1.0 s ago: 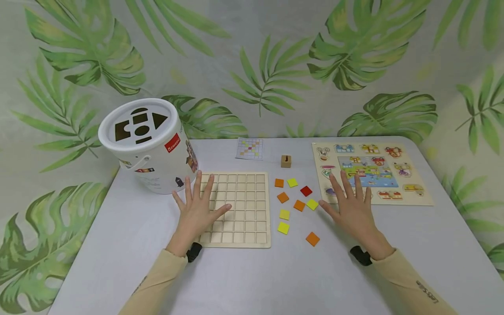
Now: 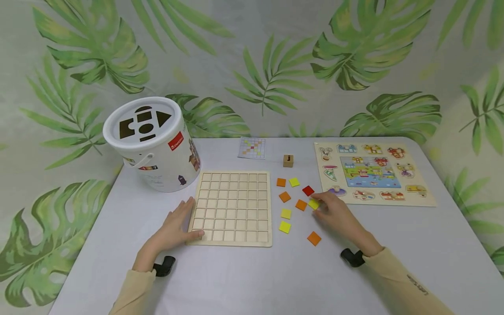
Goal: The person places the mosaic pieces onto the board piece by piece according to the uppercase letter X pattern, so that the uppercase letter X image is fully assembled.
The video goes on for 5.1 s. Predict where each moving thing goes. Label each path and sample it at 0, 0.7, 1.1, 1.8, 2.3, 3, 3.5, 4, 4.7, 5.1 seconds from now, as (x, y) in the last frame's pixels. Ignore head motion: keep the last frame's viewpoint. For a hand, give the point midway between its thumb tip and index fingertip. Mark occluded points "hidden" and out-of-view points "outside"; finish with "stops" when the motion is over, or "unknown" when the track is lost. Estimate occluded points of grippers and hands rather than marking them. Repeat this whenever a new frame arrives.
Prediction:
yellow square tile: (313, 204) (309, 202) (297, 198) (293, 196) (252, 184) (215, 185) stops
right hand: (315, 204) (310, 202) (302, 199) (295, 197) (255, 185) (221, 185) (218, 185) (220, 183) (292, 182) (288, 196)

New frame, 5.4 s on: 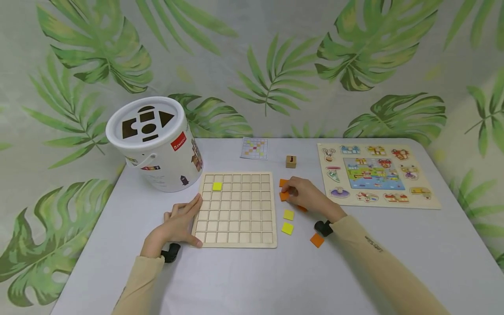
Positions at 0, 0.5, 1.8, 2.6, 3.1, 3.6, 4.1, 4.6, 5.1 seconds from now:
orange square tile: (284, 196) (260, 185) (256, 186) stops
yellow square tile: (288, 214) (288, 214) (288, 214) (289, 215) (274, 204) (232, 195) (226, 196) stops
right hand: (287, 196) (263, 186) (296, 201) (293, 214) (278, 204) (237, 195) (232, 193) (280, 182) (288, 183)

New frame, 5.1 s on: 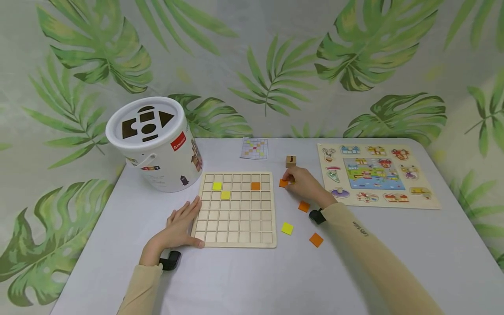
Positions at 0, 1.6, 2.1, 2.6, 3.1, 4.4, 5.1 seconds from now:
orange square tile: (283, 183) (245, 195) stops
red square tile: (311, 192) (311, 192) (310, 192) (309, 192) (266, 197) (235, 205) (235, 205)
right hand: (288, 183) (274, 188) (312, 192) (309, 193) (267, 197) (262, 194) (302, 206)

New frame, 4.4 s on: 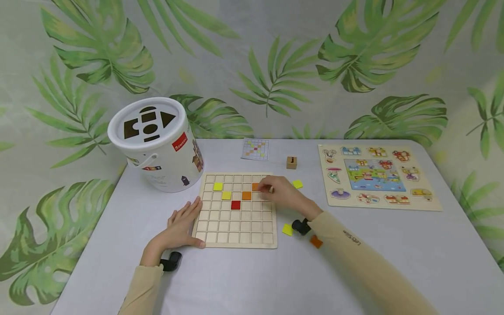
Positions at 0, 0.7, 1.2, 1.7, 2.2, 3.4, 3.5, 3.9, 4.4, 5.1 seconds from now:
orange square tile: hidden (303, 206) (260, 205) (225, 214) stops
yellow square tile: (298, 184) (298, 184) (298, 184) (298, 184) (298, 184) (291, 189) (284, 191) (253, 209) (246, 215) (246, 215)
right hand: (263, 194) (303, 207) (262, 206) (229, 215) (233, 211) (293, 190) (286, 193) (256, 210) (248, 215) (301, 218)

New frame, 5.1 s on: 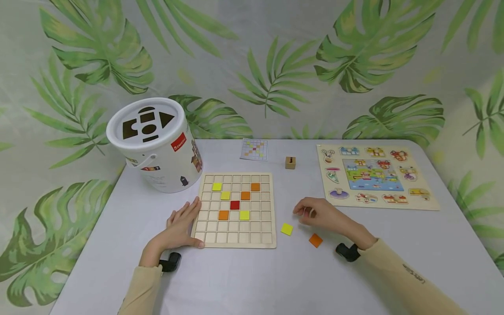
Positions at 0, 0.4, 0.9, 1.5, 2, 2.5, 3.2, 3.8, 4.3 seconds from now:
orange square tile: (316, 240) (315, 240) (313, 236) (262, 224) (216, 224) (212, 225) stops
right hand: (300, 217) (315, 238) (313, 236) (261, 225) (217, 224) (215, 223) (283, 219) (279, 226) unknown

